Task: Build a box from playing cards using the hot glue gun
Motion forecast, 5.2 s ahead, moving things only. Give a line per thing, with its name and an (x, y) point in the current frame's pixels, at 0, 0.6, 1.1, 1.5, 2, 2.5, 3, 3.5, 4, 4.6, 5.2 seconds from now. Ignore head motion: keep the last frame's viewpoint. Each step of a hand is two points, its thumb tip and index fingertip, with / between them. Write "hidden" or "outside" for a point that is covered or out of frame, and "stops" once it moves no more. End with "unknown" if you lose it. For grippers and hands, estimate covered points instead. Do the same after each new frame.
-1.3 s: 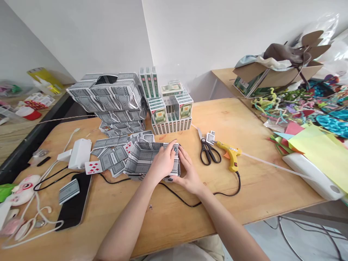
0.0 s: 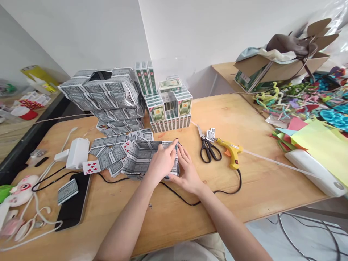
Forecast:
left hand: (174, 149)/(174, 140) (174, 150)/(174, 140) (175, 150)/(174, 140) (175, 150)/(173, 139) (175, 150)/(172, 139) (175, 150)/(173, 140) (174, 148)/(175, 140) (177, 144)/(174, 143) (176, 144)/(174, 143) (175, 155)/(173, 141) (178, 158)/(172, 142)

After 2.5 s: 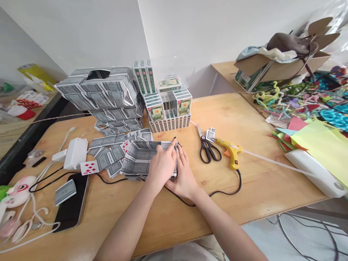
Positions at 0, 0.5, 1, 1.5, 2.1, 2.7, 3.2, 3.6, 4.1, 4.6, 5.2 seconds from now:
left hand: (174, 151)/(172, 140) (173, 149)/(174, 141) (176, 145)/(174, 143) (176, 145)/(174, 143) (175, 156)/(173, 142) (177, 159)/(171, 142) (176, 159)/(171, 143) (175, 165)/(170, 143) (162, 149)/(161, 136) (162, 150)/(160, 135) (135, 154)/(138, 156)

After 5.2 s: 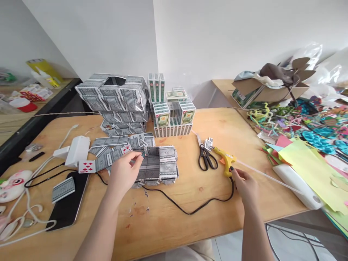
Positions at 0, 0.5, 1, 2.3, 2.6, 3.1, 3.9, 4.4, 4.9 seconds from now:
yellow hot glue gun: (227, 159) (228, 158) (201, 143) (194, 141) (195, 140) (194, 140) (226, 150) (237, 151) (237, 152)
left hand: (142, 156)/(143, 158) (149, 156)/(150, 164) (161, 157)/(162, 167) (160, 158)/(161, 167) (160, 159)/(162, 167) (161, 159)/(161, 168) (145, 160)/(145, 168) (150, 161)/(151, 169) (163, 153)/(164, 142)
right hand: (232, 169)/(233, 172) (227, 164)/(227, 168) (194, 153)/(207, 157) (196, 148)/(200, 150) (198, 148)/(201, 150) (196, 148)/(199, 150) (223, 164)/(221, 155) (230, 162)/(230, 160) unknown

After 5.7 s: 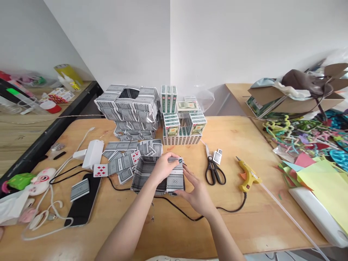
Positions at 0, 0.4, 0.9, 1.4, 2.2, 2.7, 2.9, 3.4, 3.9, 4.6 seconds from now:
shallow open playing-card box: (158, 175) (158, 174) (159, 173) (160, 173) (173, 189) (173, 190) (173, 190) (179, 191) stops
left hand: (179, 162)/(180, 159) (180, 162)/(180, 159) (179, 162)/(183, 159) (174, 162)/(177, 154) (167, 173)/(166, 161) (166, 173)/(170, 156) (167, 173)/(171, 159) (168, 175)/(169, 159) (171, 177)/(176, 160) (173, 177)/(177, 158)
right hand: (176, 191)/(180, 168) (176, 192)/(182, 168) (175, 191)/(179, 169) (180, 186)/(181, 168) (198, 167)/(197, 158) (185, 176)/(187, 159) (184, 176)/(186, 160) (187, 174)/(185, 159) (185, 175)/(178, 160) (183, 177)/(178, 159)

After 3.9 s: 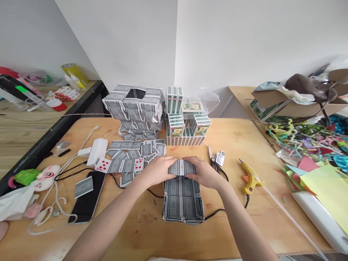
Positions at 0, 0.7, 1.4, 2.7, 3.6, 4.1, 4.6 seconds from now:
shallow open playing-card box: (183, 191) (182, 191) (184, 190) (181, 171) (184, 181) (182, 172) (183, 176)
strip of joined playing cards: (122, 166) (122, 166) (122, 166) (120, 166) (182, 171) (231, 184) (214, 168)
left hand: (175, 177)/(180, 161) (176, 177)/(181, 158) (176, 166)/(180, 159) (147, 169)/(144, 159) (165, 165)/(173, 159) (179, 159)/(183, 157) (173, 166)/(168, 151)
right hand: (188, 176)/(182, 160) (186, 177)/(182, 160) (187, 167)/(185, 164) (201, 178)/(204, 163) (185, 193)/(201, 170) (231, 178)/(230, 166) (209, 167)/(212, 153)

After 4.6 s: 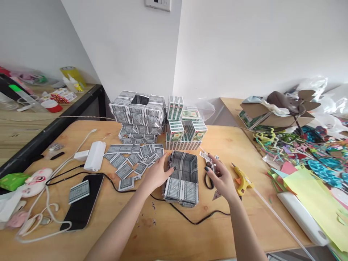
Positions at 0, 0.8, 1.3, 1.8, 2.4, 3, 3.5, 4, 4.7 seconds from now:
shallow open playing-card box: (182, 178) (183, 181) (183, 181) (190, 186) (188, 186) (189, 187) (188, 187) (189, 191) (188, 192)
strip of joined playing cards: (212, 168) (183, 149) (182, 147) (183, 146) (181, 145) (182, 147) (182, 150) (188, 153) (183, 162)
left hand: (173, 168)/(168, 155) (170, 172)/(174, 166) (170, 172)/(170, 165) (178, 175)/(171, 161) (178, 175)/(180, 164) (177, 176)/(180, 162) (176, 175)/(181, 166) (184, 178)/(184, 159) (179, 171)/(182, 162)
right hand: (207, 169)/(209, 156) (173, 160)/(172, 153) (179, 160)/(175, 156) (181, 161)/(176, 156) (177, 161)/(174, 158) (175, 160)/(173, 156) (176, 166)/(174, 159) (181, 167)/(182, 162) (184, 169)/(180, 164)

